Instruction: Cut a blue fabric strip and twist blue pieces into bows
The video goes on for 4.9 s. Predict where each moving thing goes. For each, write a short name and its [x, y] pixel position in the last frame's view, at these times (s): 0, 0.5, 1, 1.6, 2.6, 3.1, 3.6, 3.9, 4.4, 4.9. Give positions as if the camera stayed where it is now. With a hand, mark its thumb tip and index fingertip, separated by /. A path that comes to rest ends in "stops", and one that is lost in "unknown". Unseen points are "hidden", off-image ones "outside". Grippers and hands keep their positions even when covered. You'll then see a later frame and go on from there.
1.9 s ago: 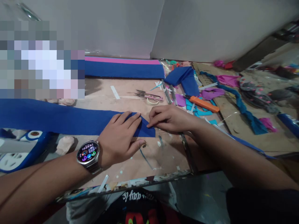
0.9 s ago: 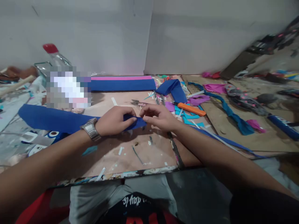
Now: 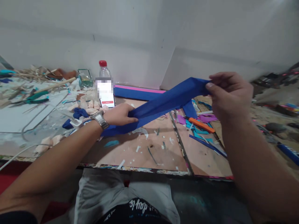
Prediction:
long blue fabric strip: [147, 112] [142, 121] [138, 105] [140, 129] [145, 133] [136, 131] [131, 139] [131, 139] [129, 142] [127, 142]
left hand: [138, 120]/[133, 119] [119, 125]/[127, 127] [112, 101]/[114, 101] [143, 123]/[145, 117] [151, 122]/[155, 114] [142, 114]/[142, 121] [145, 128]/[142, 133] [144, 126]/[139, 133] [143, 130]/[138, 134] [142, 129]/[141, 132]
right hand: [203, 86]/[210, 78] [182, 97]/[185, 93] [180, 102]/[183, 100] [167, 108]/[168, 103] [164, 112]/[163, 105] [154, 114]/[155, 108] [146, 127]/[146, 122] [146, 128]/[146, 123] [145, 131]/[144, 128] [144, 131]/[142, 128]

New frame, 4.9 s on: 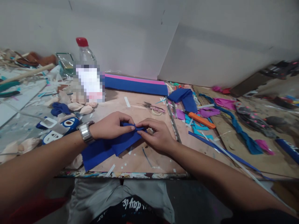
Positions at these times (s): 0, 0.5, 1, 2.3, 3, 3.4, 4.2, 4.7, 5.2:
long blue fabric strip: [117, 144] [119, 144] [118, 145] [121, 148] [120, 150] [120, 149] [121, 148] [120, 146] [119, 144]
right hand: [138, 131]/[136, 127] [140, 128]/[138, 127] [140, 127]/[138, 125] [141, 127]/[141, 128] [142, 128]/[142, 130] [142, 129]/[142, 131] [141, 128]/[141, 129] [140, 127]/[139, 127] [140, 128]/[137, 128]

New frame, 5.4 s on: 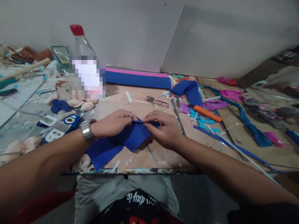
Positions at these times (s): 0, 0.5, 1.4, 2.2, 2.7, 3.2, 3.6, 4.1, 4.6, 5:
left hand: [133, 122]/[137, 128] [143, 121]/[137, 130] [142, 121]/[141, 125] [142, 125]/[141, 129] stops

